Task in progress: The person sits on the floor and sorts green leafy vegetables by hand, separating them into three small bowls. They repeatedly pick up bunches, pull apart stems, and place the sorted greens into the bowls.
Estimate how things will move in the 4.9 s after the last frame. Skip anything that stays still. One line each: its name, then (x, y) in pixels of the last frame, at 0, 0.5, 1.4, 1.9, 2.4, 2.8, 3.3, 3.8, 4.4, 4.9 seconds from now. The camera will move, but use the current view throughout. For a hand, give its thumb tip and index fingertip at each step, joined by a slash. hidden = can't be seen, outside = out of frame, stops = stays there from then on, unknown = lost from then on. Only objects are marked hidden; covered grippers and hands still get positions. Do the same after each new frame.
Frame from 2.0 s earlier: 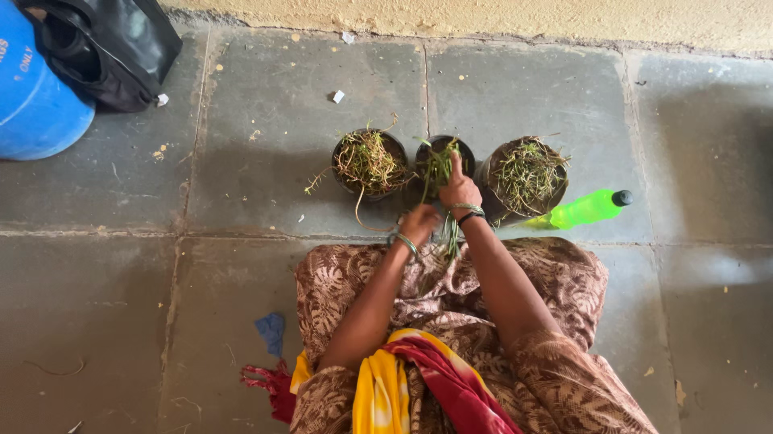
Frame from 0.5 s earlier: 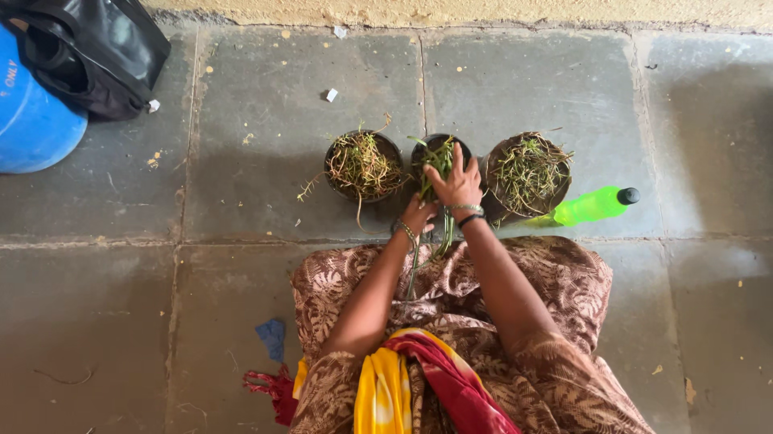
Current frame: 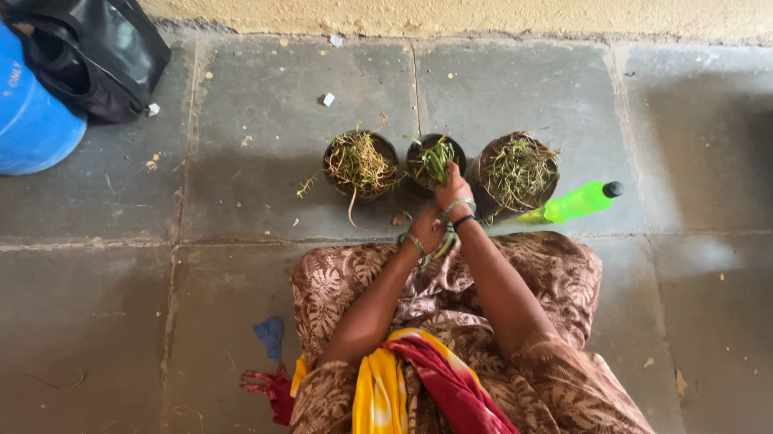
bunch of long green leaves: (437, 169) (443, 185) (433, 179) stops
left hand: (442, 221)/(444, 203) (440, 210)/(440, 209) (348, 173)/(336, 157) (383, 139)/(367, 129) (394, 180)/(386, 164) (350, 137)/(334, 127) (394, 177)/(377, 159) (385, 133)/(362, 118) (392, 191)/(388, 169) (329, 148)/(319, 146)
right hand: (437, 188)/(449, 162) (454, 240)/(456, 224) (471, 218)/(465, 214) (465, 221)/(457, 220) (461, 224)/(455, 221) stops

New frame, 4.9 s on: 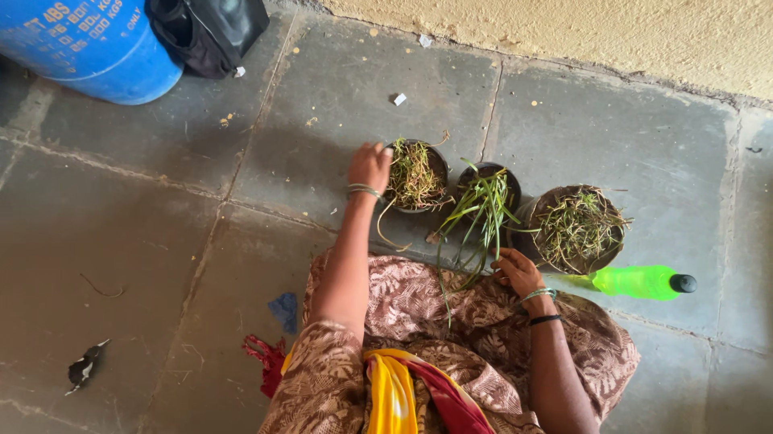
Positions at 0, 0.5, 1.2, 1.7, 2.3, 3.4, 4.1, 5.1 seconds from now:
left hand: (388, 148)/(380, 143) (432, 194)/(418, 175) (441, 154)/(425, 138) (440, 213)/(428, 179) (444, 158)/(426, 138) (423, 169)/(410, 148) (358, 157)/(366, 150) (393, 168)/(394, 161)
right hand: (500, 259)/(495, 252) (498, 259)/(494, 253) (502, 258)/(498, 252) (499, 258)/(497, 252) (505, 256)/(500, 249) (519, 250)/(517, 245) (490, 158)/(508, 138) (484, 221)/(507, 167)

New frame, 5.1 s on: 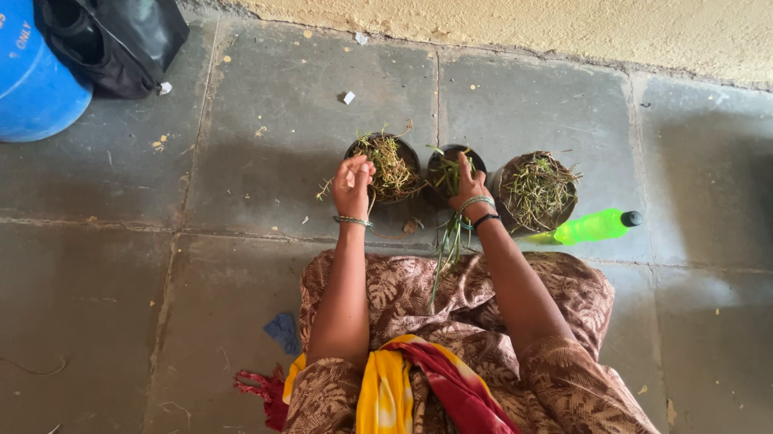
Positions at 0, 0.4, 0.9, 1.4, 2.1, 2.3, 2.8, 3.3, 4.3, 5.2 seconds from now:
bunch of long green leaves: (449, 183) (451, 181) (455, 177) (457, 181) (443, 191) (441, 199) (442, 182) (450, 184) (443, 193) (450, 186)
left hand: (366, 165)/(364, 159) (405, 177)/(404, 167) (426, 194)/(424, 182) (453, 199)/(456, 207) (449, 222)/(452, 222) (448, 223)/(453, 221) (464, 231)/(467, 227) (450, 203)/(456, 212) (446, 222)/(451, 217) (443, 209)/(445, 213)
right hand: (453, 204)/(465, 150) (450, 200)/(473, 155) (467, 193)/(483, 156) (465, 212)/(469, 206) (458, 170)/(468, 151) (433, 150)/(455, 129) (447, 194)/(461, 154) (459, 223)/(463, 203) (447, 154)/(474, 133) (458, 214)/(466, 197)

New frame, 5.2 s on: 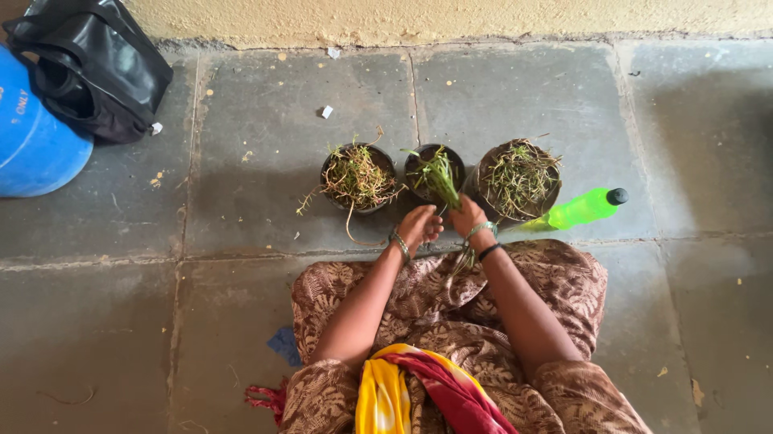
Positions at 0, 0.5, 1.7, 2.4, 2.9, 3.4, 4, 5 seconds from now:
left hand: (432, 207)/(436, 211) (439, 218)/(445, 215) (439, 228)/(440, 218) (442, 212)/(444, 215) (434, 218)/(435, 217) (444, 207)/(449, 208) (421, 209)/(418, 204) (445, 238)/(444, 222)
right hand: (451, 210)/(457, 192) (433, 289)/(435, 280) (449, 189)/(452, 150) (445, 252)/(448, 229) (454, 257)/(446, 253) (424, 195)/(453, 188) (448, 230)/(443, 231) (440, 180)/(430, 194)

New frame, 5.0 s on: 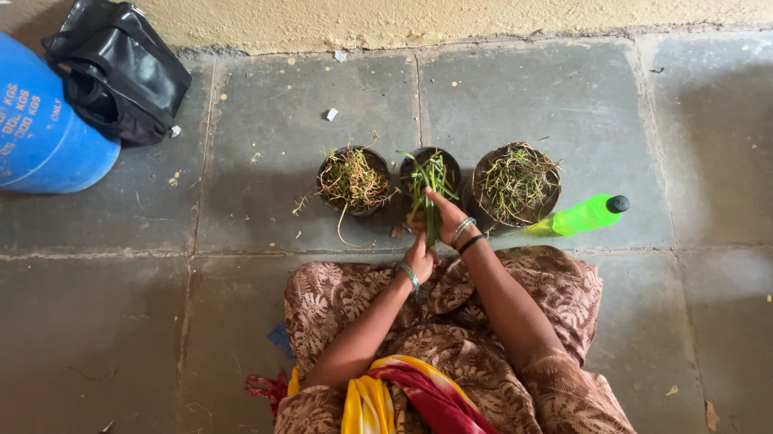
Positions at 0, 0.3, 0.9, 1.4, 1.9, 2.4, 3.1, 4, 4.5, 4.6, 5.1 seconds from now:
bunch of long green leaves: (430, 189) (432, 186) (424, 187) (426, 180) (427, 192) (428, 199) (420, 169) (423, 178) stops
left hand: (432, 249)/(433, 233) (405, 209)/(402, 202) (454, 194)/(441, 151) (410, 213)/(413, 179) (425, 261)/(424, 233) (398, 235)/(396, 221) (503, 141)/(490, 132) (527, 235)/(527, 213) (501, 131)/(497, 122) (505, 141)/(501, 128) (496, 220)/(504, 193)
right hand: (428, 191)/(418, 204) (429, 214)/(424, 219) (415, 243)/(416, 230) (426, 249)/(423, 236) (420, 199)/(410, 208) (419, 259)/(417, 263) (417, 236)/(419, 234) (421, 254)/(421, 254) (516, 135)/(527, 119) (510, 147)/(519, 133) (506, 208)/(507, 175)

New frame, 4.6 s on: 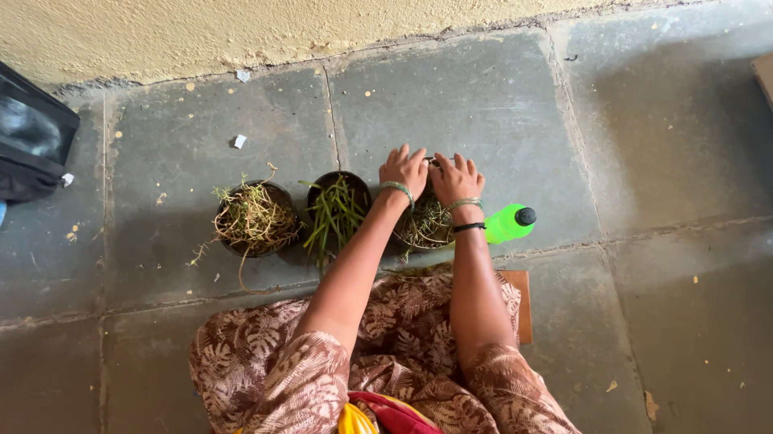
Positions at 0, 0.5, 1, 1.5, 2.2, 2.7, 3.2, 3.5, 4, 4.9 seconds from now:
left hand: (424, 163)/(420, 149) (422, 247)/(429, 218) (404, 183)/(397, 170) (470, 200)/(462, 178) (408, 204)/(407, 188) (438, 230)/(428, 198) (426, 213)/(418, 190) (457, 181)/(440, 157) (434, 229)/(440, 207) (425, 212)/(423, 207)
right hand: (430, 169)/(438, 153) (432, 234)/(430, 199) (487, 172)/(492, 159) (541, 171)/(525, 154) (521, 168)/(499, 158) (516, 165)/(495, 157) (513, 166)/(491, 160) (516, 168)/(495, 161) (518, 169)/(498, 163) (500, 168)/(492, 164)

